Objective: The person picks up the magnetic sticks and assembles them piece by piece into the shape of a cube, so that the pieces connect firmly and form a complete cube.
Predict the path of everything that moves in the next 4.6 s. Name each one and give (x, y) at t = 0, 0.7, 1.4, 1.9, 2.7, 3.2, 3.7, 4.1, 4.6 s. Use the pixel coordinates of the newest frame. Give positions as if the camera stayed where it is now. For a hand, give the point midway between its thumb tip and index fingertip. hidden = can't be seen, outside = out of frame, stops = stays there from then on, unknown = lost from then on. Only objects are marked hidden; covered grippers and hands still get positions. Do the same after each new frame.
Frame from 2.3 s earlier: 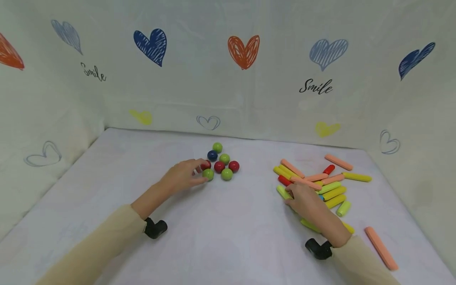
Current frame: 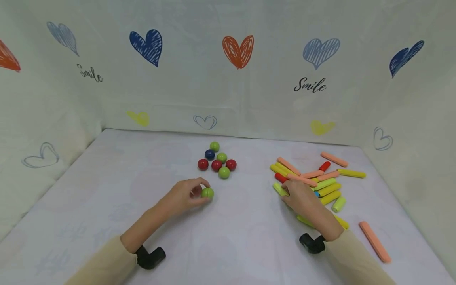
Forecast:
lime green magnetic stick: (284, 194) (283, 193) (255, 195) (236, 198) (232, 198) (232, 198) (232, 198) (231, 197) (234, 202)
green magnetic ball: (224, 173) (224, 173) (224, 173) (224, 173) (224, 173) (224, 172) (226, 174) (251, 185) (265, 206)
right hand: (280, 196) (280, 196) (252, 197) (231, 201) (225, 187) (222, 173) (224, 177) (250, 187) (265, 208)

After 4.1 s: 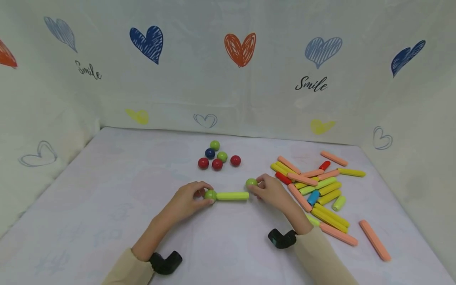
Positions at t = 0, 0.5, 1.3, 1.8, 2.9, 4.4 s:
lime green magnetic stick: (232, 196) (235, 201) (237, 197) (238, 200) stops
green magnetic ball: (252, 184) (266, 205) (261, 197) (260, 200) (262, 204) (262, 204)
peach magnetic stick: (299, 197) (299, 197) (299, 197) (299, 197) (299, 196) (288, 184)
left hand: (210, 198) (211, 202) (215, 200) (216, 201) (217, 204) (217, 204)
right hand: (251, 186) (266, 207) (261, 199) (260, 203) (301, 200) (286, 188)

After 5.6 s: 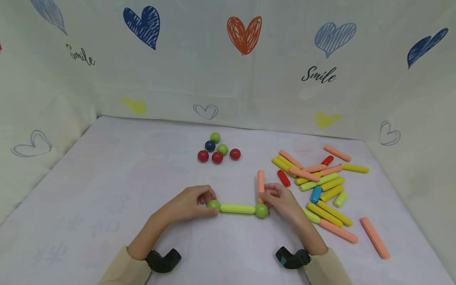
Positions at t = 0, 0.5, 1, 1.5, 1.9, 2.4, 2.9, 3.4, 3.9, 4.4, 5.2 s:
red magnetic ball: (203, 156) (203, 156) (203, 156) (203, 156) (206, 154) (236, 160) (251, 165) (257, 167) (256, 167) (257, 169) (261, 174)
left hand: (214, 210) (212, 194) (199, 156) (200, 157) (203, 155) (233, 161) (248, 167) (255, 168) (254, 168) (234, 186) (217, 218)

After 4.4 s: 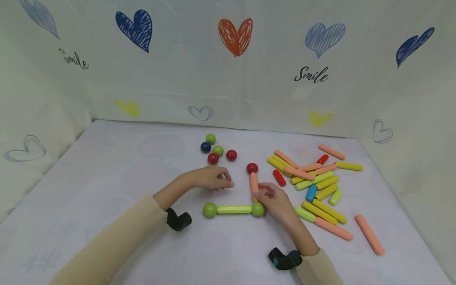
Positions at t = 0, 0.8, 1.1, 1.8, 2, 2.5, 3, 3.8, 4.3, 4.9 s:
peach magnetic stick: (299, 173) (299, 173) (299, 173) (299, 173) (298, 173) (298, 173) (293, 167) (236, 163) (236, 169) (237, 171)
left hand: (229, 187) (212, 218) (212, 218) (212, 218) (212, 218) (212, 218) (212, 218) (212, 219) (212, 218) (212, 213)
right hand: (254, 190) (256, 195) (267, 188) (303, 173) (303, 175) (301, 175) (296, 172) (242, 168) (241, 173) (242, 174)

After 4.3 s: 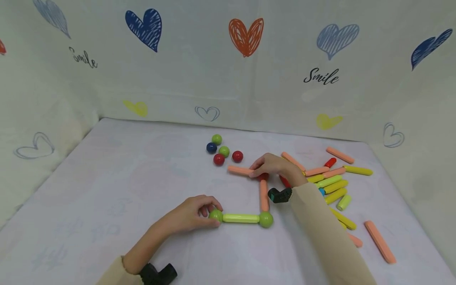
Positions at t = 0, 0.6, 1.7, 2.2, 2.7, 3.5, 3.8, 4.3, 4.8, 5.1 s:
red magnetic ball: (219, 159) (219, 159) (219, 160) (217, 167) (221, 170) stops
left hand: (218, 220) (218, 215) (218, 159) (214, 167) (217, 170) stops
right hand: (248, 174) (248, 176) (249, 175) (248, 175) (247, 175) (252, 169) (269, 165) (306, 194) (312, 192) (320, 183)

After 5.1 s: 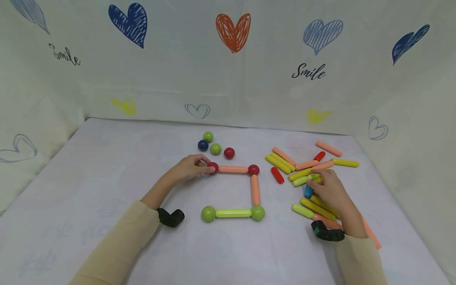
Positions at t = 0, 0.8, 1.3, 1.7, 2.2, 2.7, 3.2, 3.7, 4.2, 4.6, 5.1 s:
lime green magnetic stick: (316, 176) (318, 173) (319, 170) (314, 167) (312, 154) (249, 170) (210, 189) (209, 188) (209, 186) stops
right hand: (310, 177) (322, 173) (321, 171) (316, 162) (307, 149) (244, 174) (206, 194) (205, 194) (206, 192) (206, 188) (207, 188)

